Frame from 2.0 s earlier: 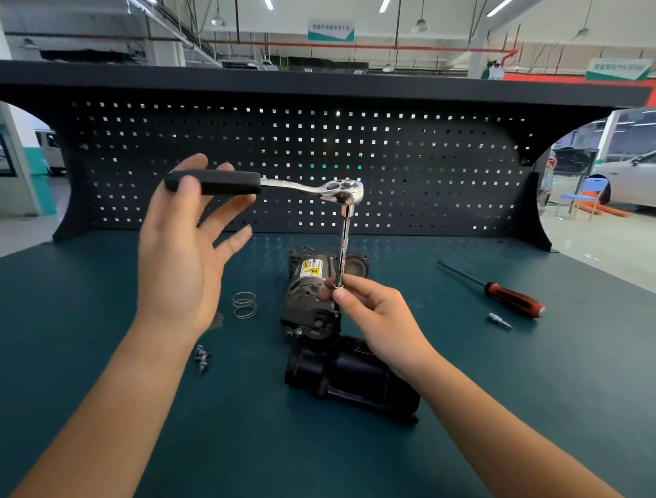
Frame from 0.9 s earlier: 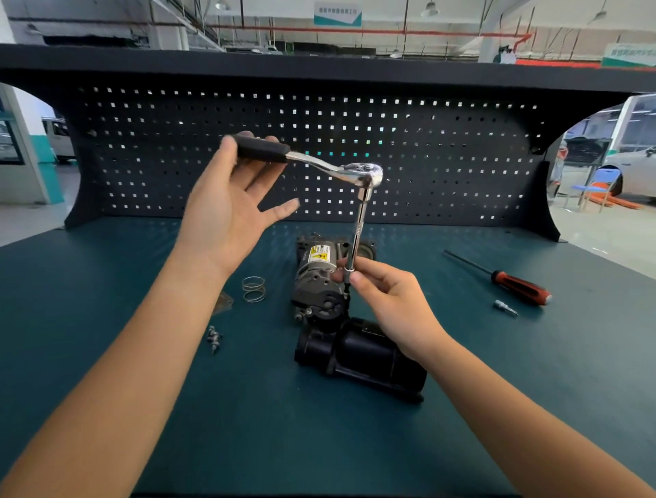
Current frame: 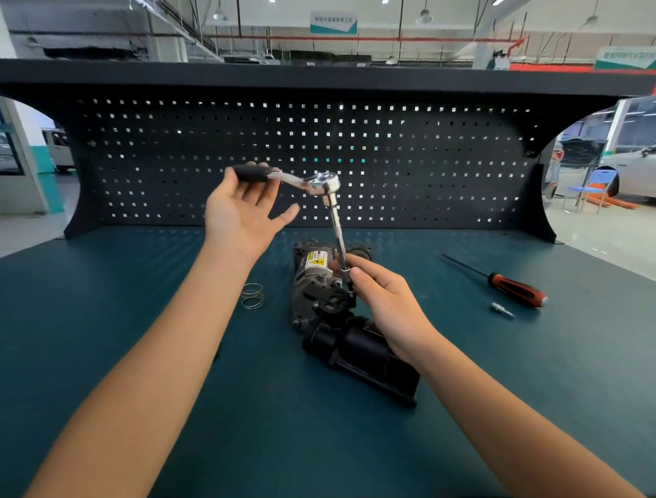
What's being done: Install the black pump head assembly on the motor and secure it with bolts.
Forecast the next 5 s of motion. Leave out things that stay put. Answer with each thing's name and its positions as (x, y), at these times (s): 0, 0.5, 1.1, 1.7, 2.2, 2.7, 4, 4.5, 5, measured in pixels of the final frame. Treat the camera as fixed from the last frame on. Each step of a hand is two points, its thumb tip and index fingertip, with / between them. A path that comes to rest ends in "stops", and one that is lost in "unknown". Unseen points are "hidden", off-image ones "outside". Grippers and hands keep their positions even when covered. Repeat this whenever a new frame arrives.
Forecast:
ratchet wrench with extension bar: (290, 180) (306, 175) (281, 186) (322, 172) (337, 176) (315, 222) (328, 170) (322, 175) (317, 205)
left hand: (236, 167)/(261, 164) (243, 146)/(270, 142) (192, 190)/(221, 178) (333, 144)/(331, 131) (344, 124)/(360, 128) (260, 282)/(256, 254) (336, 139)/(345, 137) (308, 128)/(333, 139) (253, 227)/(248, 212)
right hand: (347, 269)/(330, 256) (349, 271)/(333, 260) (350, 269)/(337, 264) (345, 276)/(333, 263) (342, 273)/(330, 259) (347, 268)/(335, 262) (327, 328)/(321, 290) (329, 281)/(312, 268) (336, 273)/(328, 272)

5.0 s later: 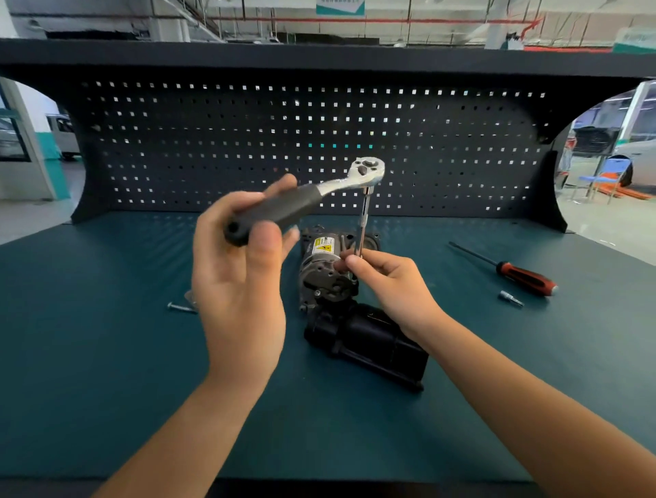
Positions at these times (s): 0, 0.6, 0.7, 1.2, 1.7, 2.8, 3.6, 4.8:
ratchet wrench with extension bar: (328, 187) (287, 179) (280, 178) (304, 156) (319, 176) (285, 170) (311, 202) (338, 160)
left hand: (265, 204)/(259, 190) (189, 171)/(233, 165) (188, 162)/(234, 154) (313, 114)/(333, 116) (228, 102)/(279, 118) (200, 132)/(247, 137) (182, 175)/(247, 177) (375, 98)/(397, 118)
right hand: (345, 258)/(337, 257) (331, 313)/(342, 261) (328, 318)/(333, 267) (324, 326)/(314, 281) (335, 281)/(324, 256) (350, 268)/(320, 260) (334, 266)/(316, 273) (343, 307)/(318, 266)

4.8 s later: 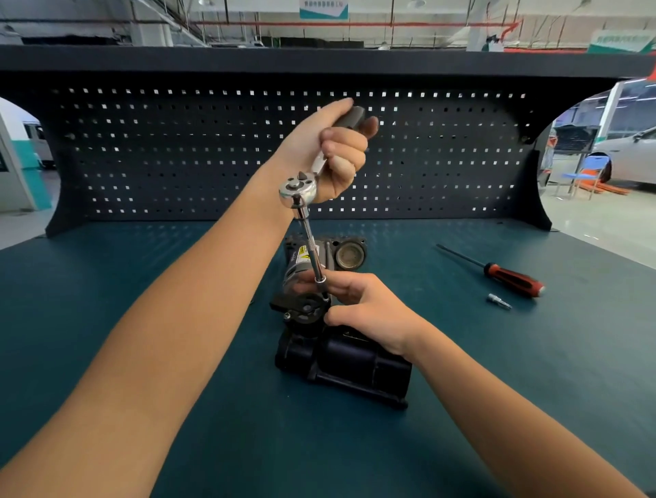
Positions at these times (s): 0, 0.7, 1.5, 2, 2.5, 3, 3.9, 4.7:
ratchet wrench with extension bar: (316, 167) (225, 244) (314, 165) (279, 188) (240, 214) (293, 176) (261, 192) (296, 170)
left hand: (351, 103)/(374, 123) (96, 225)/(149, 230) (363, 101)/(381, 128) unknown
right hand: (327, 320)/(299, 278) (303, 336)/(293, 309) (307, 335)/(296, 303) (302, 334)/(297, 303) (303, 331)/(300, 307) (301, 335)/(294, 307) (314, 279)/(304, 271) (308, 326)/(316, 262)

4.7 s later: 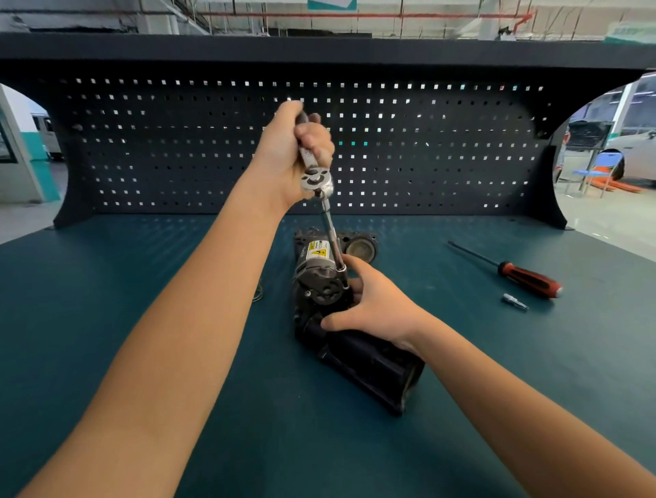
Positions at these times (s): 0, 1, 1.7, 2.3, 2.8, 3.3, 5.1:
ratchet wrench with extension bar: (310, 162) (285, 216) (294, 165) (292, 220) (296, 196) (300, 175) hidden
black pump head assembly: (361, 356) (351, 345) (352, 347) (350, 340) (347, 349) (346, 349) (430, 331)
left hand: (309, 106)/(317, 122) (183, 169)/(194, 175) (328, 99)/(350, 116) (183, 166)/(199, 157) unknown
right hand: (320, 325)/(327, 258) (324, 372)/(357, 338) (357, 364)/(338, 302) (336, 359)/(347, 320) (346, 368)/(336, 319) (344, 368)/(333, 318) (434, 362)/(422, 321)

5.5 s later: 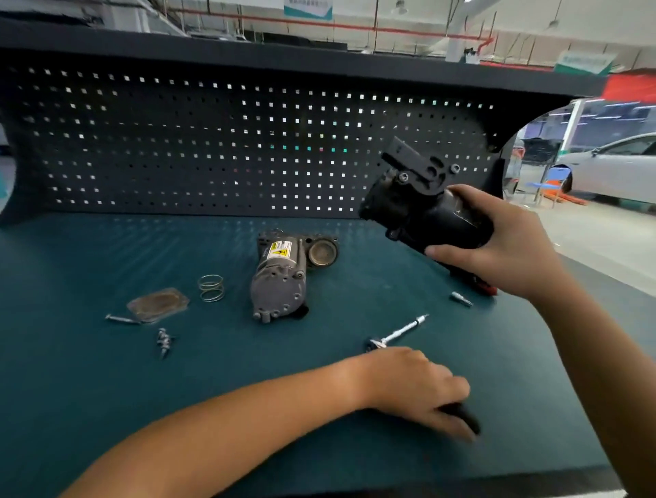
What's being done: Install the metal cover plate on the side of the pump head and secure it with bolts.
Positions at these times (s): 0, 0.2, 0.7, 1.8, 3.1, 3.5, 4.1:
ratchet wrench with extension bar: (402, 361) (407, 328) (381, 273) stops
black pump head assembly: (430, 216) (406, 217) (325, 268) (189, 302) (54, 284) (91, 327) (206, 329)
metal coil spring: (211, 287) (211, 287) (211, 287) hidden (182, 225) (365, 229) (262, 227)
left hand: (464, 428)/(441, 387) (460, 357)/(459, 340) (249, 263)/(335, 301) (132, 312)/(165, 293) outside/(58, 295) (46, 335)/(126, 307) (104, 403)/(197, 319)
right hand: (422, 250)/(436, 189) (402, 256)/(420, 191) (341, 272)/(339, 228) (326, 246)/(335, 234) (185, 231)/(188, 233) (362, 237)/(363, 228) (262, 244)/(241, 213)

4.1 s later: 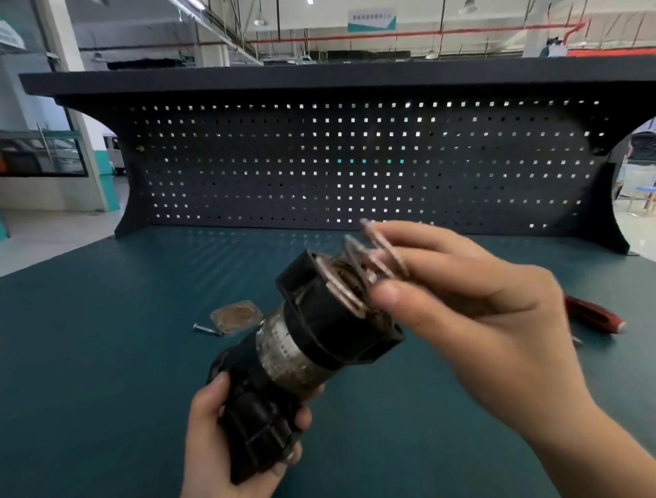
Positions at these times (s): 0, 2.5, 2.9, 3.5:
black pump head assembly: (289, 357) hidden hidden (201, 373)
metal coil spring: (367, 267) (443, 348) (449, 345) (449, 349)
right hand: (370, 289)/(345, 251) (440, 361)/(463, 355) (433, 344)/(452, 338) (413, 282)/(419, 285)

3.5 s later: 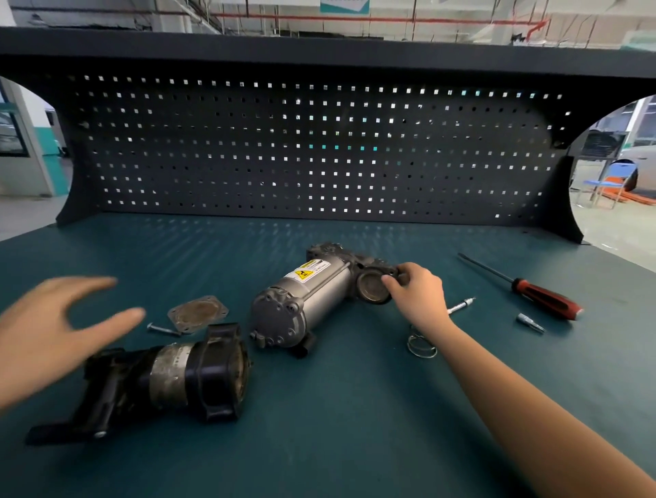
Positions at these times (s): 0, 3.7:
silver motor with yellow warning label: (311, 292) (424, 270)
right hand: (386, 273)/(391, 276) (404, 287)/(440, 252)

